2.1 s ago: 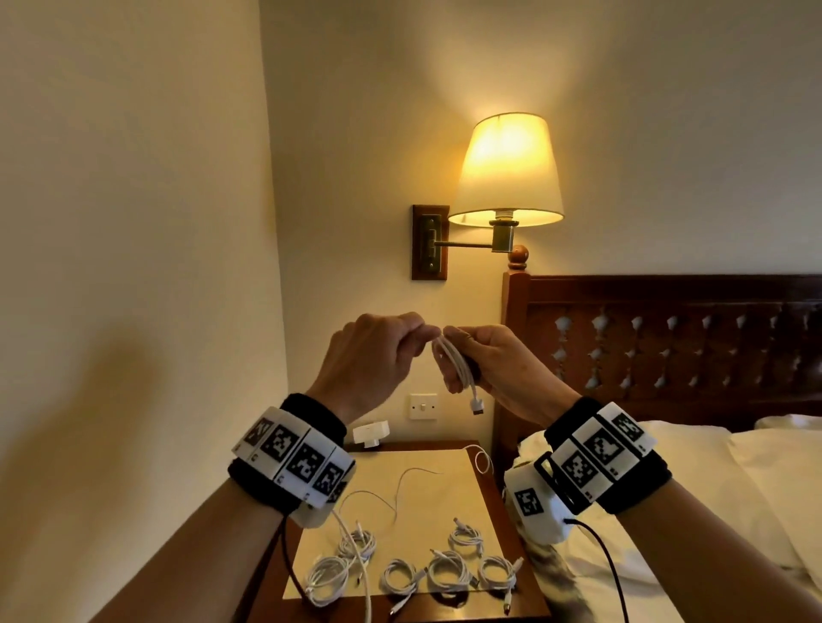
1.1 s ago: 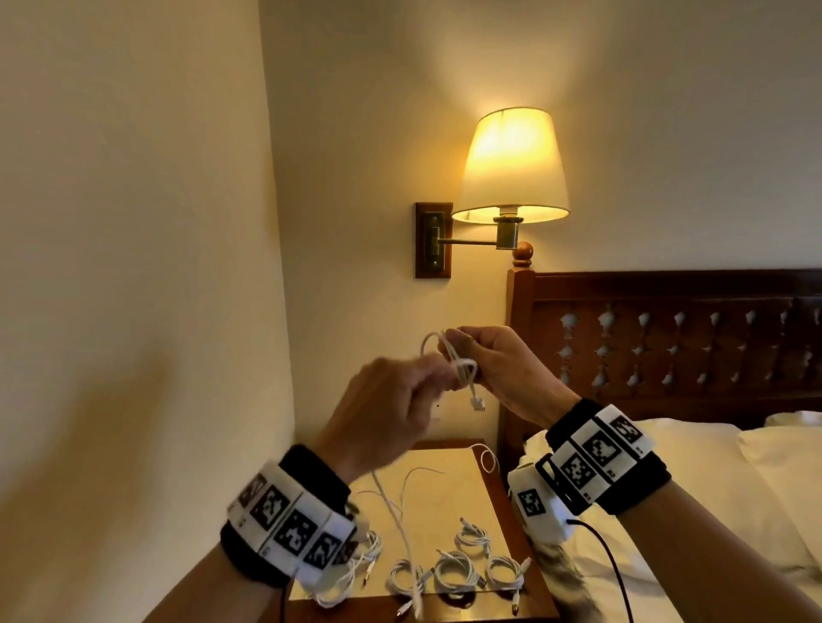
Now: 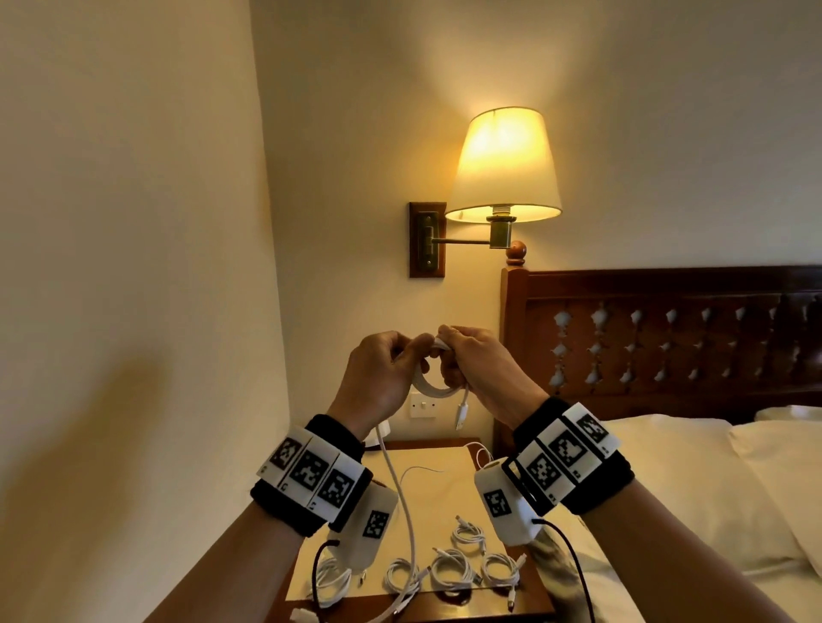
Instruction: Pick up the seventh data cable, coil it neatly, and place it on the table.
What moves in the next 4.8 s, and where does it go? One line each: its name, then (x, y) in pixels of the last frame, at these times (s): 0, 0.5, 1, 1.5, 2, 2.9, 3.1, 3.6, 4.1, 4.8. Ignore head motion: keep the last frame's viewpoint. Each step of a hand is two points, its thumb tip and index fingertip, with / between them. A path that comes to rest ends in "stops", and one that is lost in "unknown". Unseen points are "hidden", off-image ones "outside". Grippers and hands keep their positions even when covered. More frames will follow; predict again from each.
white data cable: (434, 372) (422, 383) (424, 407) (424, 397) (433, 390) (461, 362) (470, 352) (437, 391) (446, 376) (430, 374)
left hand: (430, 333)/(427, 353) (405, 341)/(424, 374) (409, 373)/(421, 397) (407, 356)/(424, 392) (416, 349)/(438, 387) (379, 378)/(383, 402) (391, 438)/(385, 461) (430, 355)/(425, 370) (396, 397)/(399, 397) (409, 366)/(427, 368)
right hand: (443, 324)/(427, 350) (438, 353)/(421, 362) (448, 381)/(446, 393) (423, 392)/(435, 394) (430, 379)/(433, 373) (499, 340)/(484, 353) (498, 332)/(477, 350) (457, 361)/(440, 390) (476, 348)/(465, 369) (460, 349)/(449, 370)

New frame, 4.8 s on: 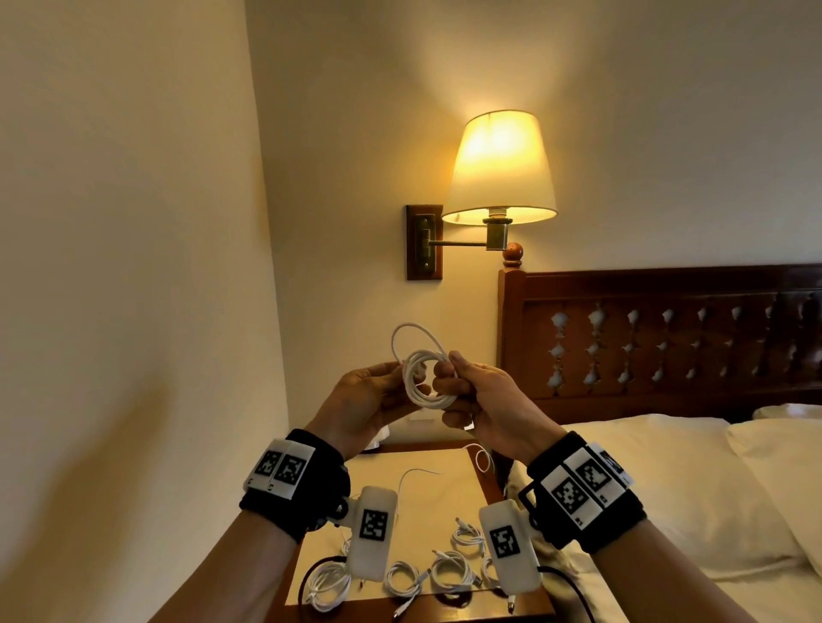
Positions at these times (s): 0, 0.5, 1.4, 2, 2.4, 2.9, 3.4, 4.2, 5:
white data cable: (426, 376) (474, 348) (431, 374) (416, 371) (416, 356) (420, 358) (420, 365) (427, 371) (442, 432)
left hand: (405, 369)/(424, 370) (389, 375)/(399, 373) (425, 327)/(427, 359) (397, 336)/(413, 362) (389, 330)/(412, 346) (393, 337)/(418, 349) (400, 339)/(424, 346) (403, 350)/(426, 362) (429, 418)/(433, 429)
right hand: (457, 351)/(445, 372) (502, 327)/(485, 345) (436, 331)/(430, 363) (436, 397)/(409, 375) (484, 371)/(482, 357) (455, 388)/(442, 384) (430, 340)/(424, 327) (418, 354)/(422, 343) (458, 424)/(455, 403)

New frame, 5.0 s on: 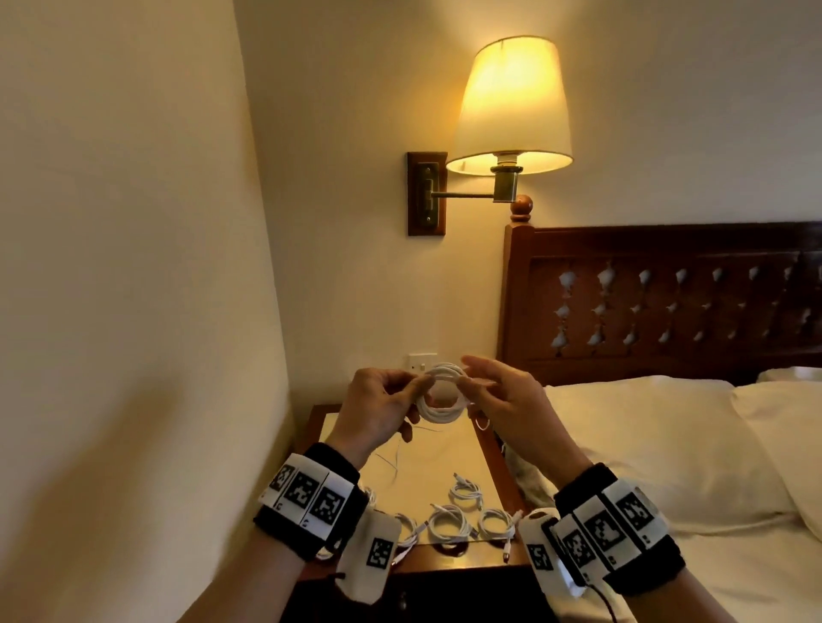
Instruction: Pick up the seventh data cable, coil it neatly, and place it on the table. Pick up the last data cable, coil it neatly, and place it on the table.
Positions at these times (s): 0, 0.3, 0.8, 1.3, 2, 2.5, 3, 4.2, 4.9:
white data cable: (442, 392) hidden hidden hidden (422, 494) stops
white data cable: (396, 459) (396, 459) (396, 459) (396, 459) hidden hidden hidden (469, 292) (469, 304)

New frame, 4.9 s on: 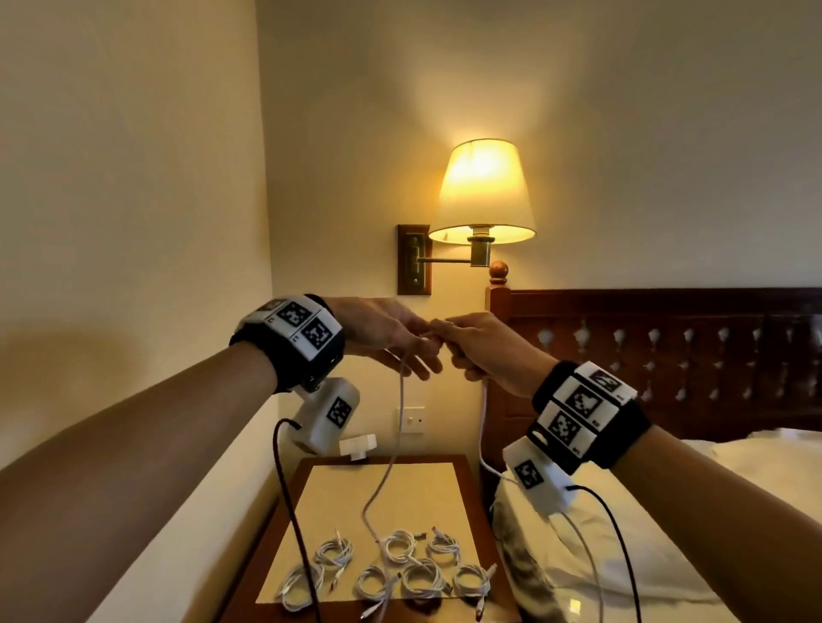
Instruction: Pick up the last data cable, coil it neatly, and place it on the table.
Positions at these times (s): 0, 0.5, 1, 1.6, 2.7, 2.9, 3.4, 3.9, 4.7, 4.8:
white data cable: (419, 342) (405, 326) (403, 313) (344, 321) (357, 396) (339, 390) (346, 382) (406, 394) (341, 300) (324, 299)
left hand: (436, 348)/(441, 352) (380, 318)/(381, 341) (407, 301)/(400, 315) (334, 292)/(312, 308) (364, 331)/(370, 332) (351, 327)/(358, 331) (319, 285)/(325, 287) (342, 293)/(348, 309) (314, 293)/(312, 306) (276, 292)/(276, 307)
right hand: (433, 319)/(426, 346) (454, 342)/(448, 364) (417, 308)/(409, 332) (433, 346)/(435, 375) (374, 318)/(371, 309) (396, 312)/(393, 303) (349, 378)/(334, 404) (369, 311)/(363, 333) (381, 301)/(385, 328) (396, 308)/(404, 334)

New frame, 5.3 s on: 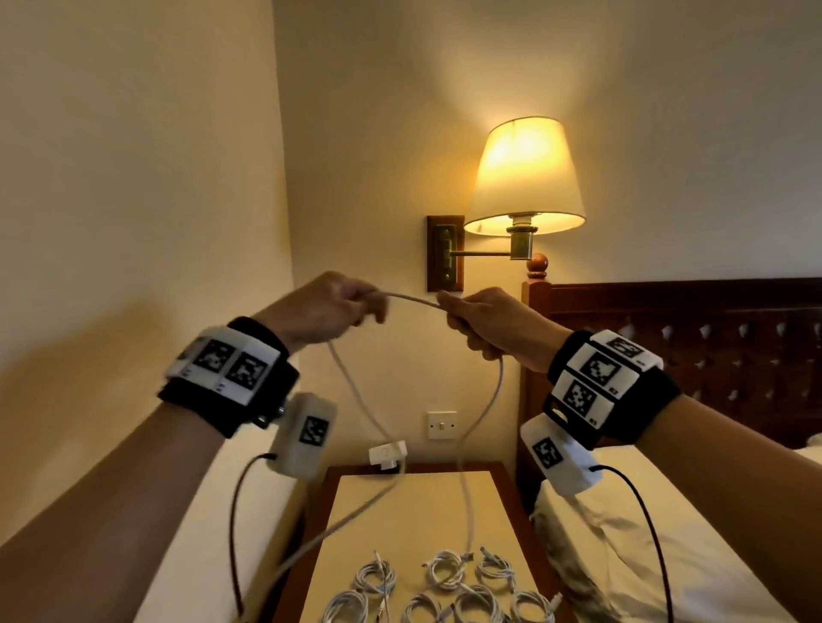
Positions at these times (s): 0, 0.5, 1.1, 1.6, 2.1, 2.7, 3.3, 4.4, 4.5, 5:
white data cable: (392, 295) (334, 379) (349, 354) (401, 380) (347, 392) (464, 396) (452, 348) (466, 338) (461, 342) (441, 351)
left hand: (379, 300)/(380, 324) (382, 304)/(381, 333) (359, 339)/(352, 363) (396, 347)/(393, 363) (386, 310)/(383, 338) (446, 425)/(432, 453) (444, 292)/(434, 328) (432, 392)/(415, 416) (458, 365)/(444, 393) (433, 303)/(420, 336)
right hand: (441, 296)/(452, 330) (425, 306)/(436, 345) (445, 339)/(450, 371) (449, 334)/(450, 366) (453, 332)/(449, 353) (508, 275)/(484, 285) (466, 313)/(441, 334) (475, 293)/(459, 310) (459, 301)/(443, 320) (440, 315)/(420, 343)

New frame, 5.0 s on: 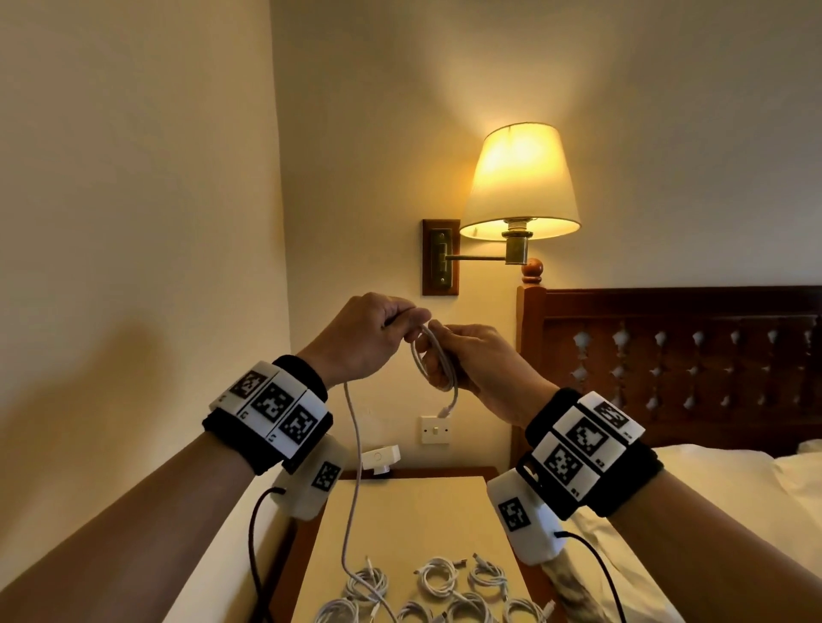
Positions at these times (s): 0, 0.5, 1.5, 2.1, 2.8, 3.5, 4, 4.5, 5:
white data cable: (434, 356) (431, 361) (455, 359) (450, 355) (463, 372) (443, 368) (490, 341) (443, 372) (487, 339)
left hand: (426, 307)/(413, 340) (424, 315)/(399, 353) (438, 324)/(426, 353) (411, 343)/(400, 381) (479, 379)/(474, 390) (421, 329)/(408, 358) (441, 427)/(430, 451) (432, 334)/(428, 345) (377, 389)/(375, 415)
right hand: (434, 319)/(414, 347) (452, 320)/(444, 325) (447, 320)/(431, 348) (477, 315)/(470, 324) (454, 329)/(441, 369) (466, 328)/(456, 343) (504, 301)/(482, 324) (455, 331)/(435, 363) (522, 303)/(500, 313)

